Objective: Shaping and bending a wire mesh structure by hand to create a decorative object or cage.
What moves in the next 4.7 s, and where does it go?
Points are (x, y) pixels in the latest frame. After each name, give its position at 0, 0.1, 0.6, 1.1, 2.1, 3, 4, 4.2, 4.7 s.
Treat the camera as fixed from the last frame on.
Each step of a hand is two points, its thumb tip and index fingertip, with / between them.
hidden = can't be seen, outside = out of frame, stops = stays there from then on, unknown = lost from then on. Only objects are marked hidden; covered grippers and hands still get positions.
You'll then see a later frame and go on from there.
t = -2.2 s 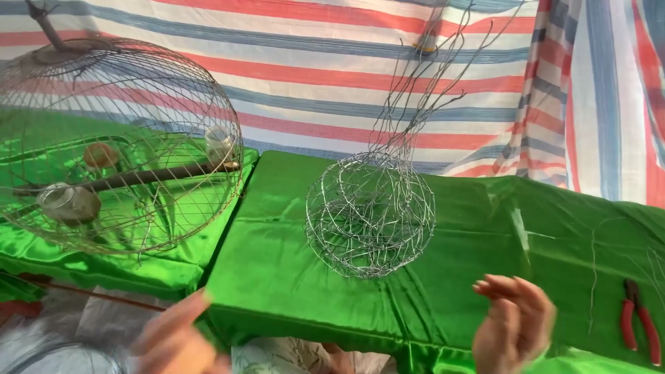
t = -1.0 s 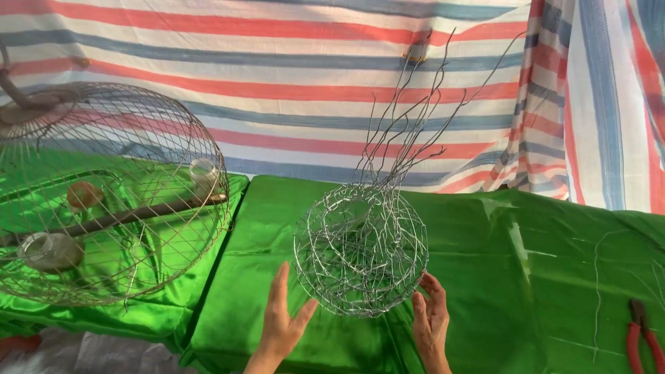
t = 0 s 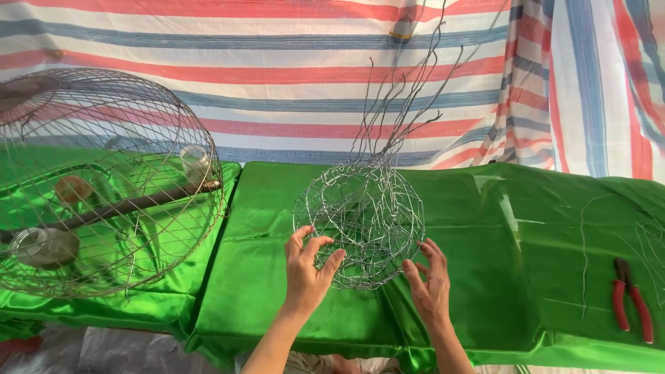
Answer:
silver wire cage frame with loose ends: (359, 225) (359, 226) (355, 232) (339, 245) (326, 288) (341, 279) (338, 255) (330, 262) (305, 270)
left hand: (345, 254)/(332, 242) (343, 253)/(330, 242) (326, 256)/(317, 247) (296, 275)/(290, 260) (278, 259)/(285, 235) (279, 331)/(268, 280) (263, 245)/(273, 243) (263, 264)/(251, 233) (313, 289)/(297, 260)
right hand: (406, 263)/(420, 243) (406, 260)/(420, 247) (392, 251)/(400, 233) (359, 306)/(364, 273) (392, 284)/(405, 252) (420, 284)/(406, 259) (377, 291)/(387, 267) (362, 303)/(375, 275) (361, 298)/(368, 268)

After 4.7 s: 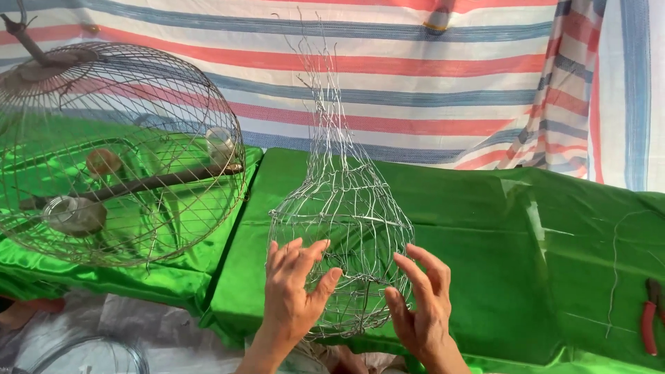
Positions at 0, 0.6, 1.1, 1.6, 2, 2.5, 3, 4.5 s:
silver wire cage frame with loose ends: (341, 251) (343, 253) (337, 251) (339, 255) (363, 246) (367, 249) (367, 251) (352, 260)
left hand: (341, 273)/(326, 245) (335, 282)/(324, 254) (321, 284)/(313, 260) (291, 274)/(298, 265) (298, 264)/(310, 255) (359, 262)/(339, 225) (344, 260)/(334, 229) (358, 276)/(337, 246)
right hand: (387, 286)/(397, 258) (379, 278)/(382, 251) (359, 280)/(361, 251) (410, 262)/(415, 231) (398, 266)/(409, 245) (390, 278)/(403, 254) (393, 285)/(403, 262) (392, 301)/(402, 277)

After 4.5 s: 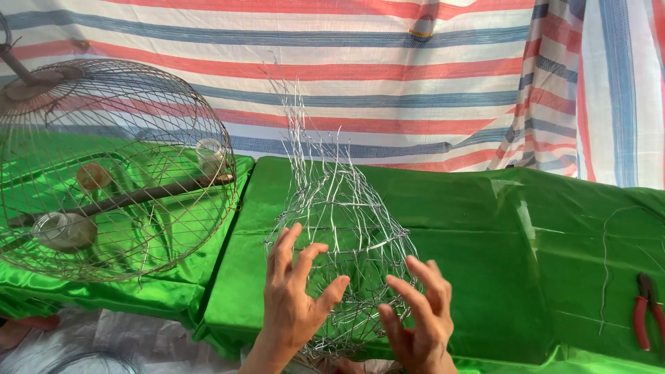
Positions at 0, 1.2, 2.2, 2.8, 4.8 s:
silver wire cage frame with loose ends: (341, 265) (342, 268) (346, 266) (338, 260) (368, 287)
left hand: (346, 281)/(325, 251) (338, 310)/(307, 281) (332, 301)/(320, 260) (306, 295)/(304, 265) unknown
right hand: (381, 305)/(391, 280) (422, 268)/(409, 242) (385, 308)/(411, 270) (385, 306)/(383, 290) (395, 293)/(394, 260)

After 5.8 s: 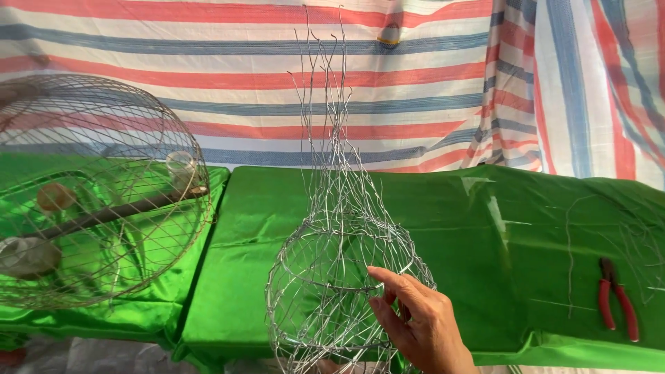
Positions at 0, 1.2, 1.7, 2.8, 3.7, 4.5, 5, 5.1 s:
silver wire cage frame with loose ends: (349, 294) (355, 289) (352, 294) (350, 290) (362, 252) (356, 257) stops
left hand: (289, 352)/(277, 355) (337, 312)/(326, 289) (344, 320)/(331, 293) (344, 311)/(330, 299) (339, 272)/(334, 264) (354, 295)/(327, 264) (362, 293)/(335, 278) (358, 292)/(336, 280)
right hand: (373, 303)/(369, 270) (373, 256)/(370, 230) (341, 277)/(346, 256) (392, 254)/(409, 226) (373, 232)/(389, 211) (359, 248)/(372, 230) (361, 251)/(368, 231) (363, 251)/(364, 239)

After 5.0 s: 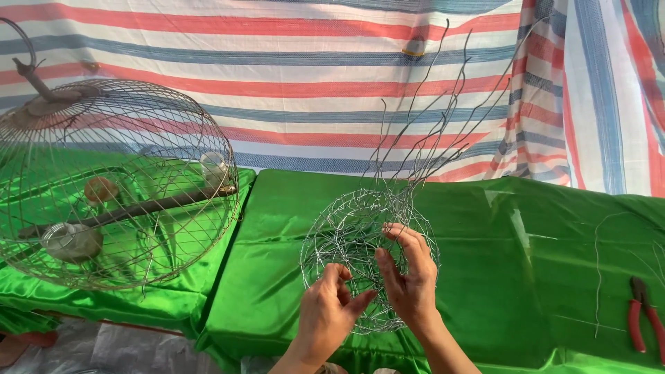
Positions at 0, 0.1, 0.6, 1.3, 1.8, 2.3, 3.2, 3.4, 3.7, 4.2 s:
left hand: (377, 294)/(351, 279) (374, 293)/(352, 280) (371, 270)/(371, 253) (374, 268)/(371, 259) (379, 271)/(372, 261) (382, 272)/(376, 262) (383, 287)/(370, 260) (375, 259)/(373, 245) (396, 222)/(393, 210) (396, 212)/(398, 210)
right hand: (378, 253)/(385, 233) (379, 253)/(381, 241) (381, 249)/(379, 244) (383, 248)/(386, 230) (386, 241)/(393, 224) (392, 232)/(400, 214) (382, 234)/(395, 222) (381, 237)/(393, 229) (384, 244)/(390, 231) (383, 234)/(385, 234)

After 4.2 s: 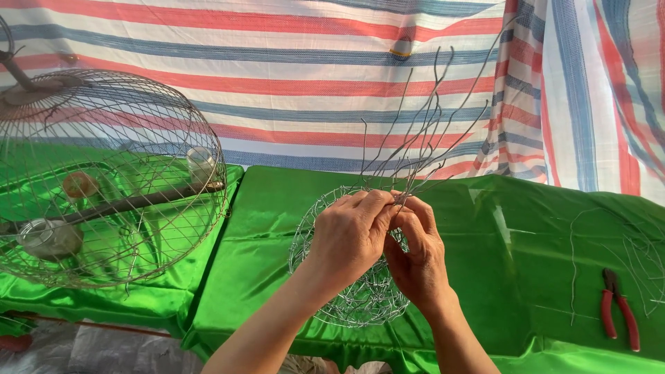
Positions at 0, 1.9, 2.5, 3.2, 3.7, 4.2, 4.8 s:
silver wire cage frame with loose ends: (356, 256) (360, 260) (348, 241) (352, 245) (372, 250) (379, 242) (351, 240)
right hand: (382, 226)/(384, 226) (435, 285)/(442, 263) (395, 277)/(414, 245) (397, 295)/(417, 257) (416, 298)/(435, 261) (431, 287)/(446, 254) (386, 296)/(417, 256)

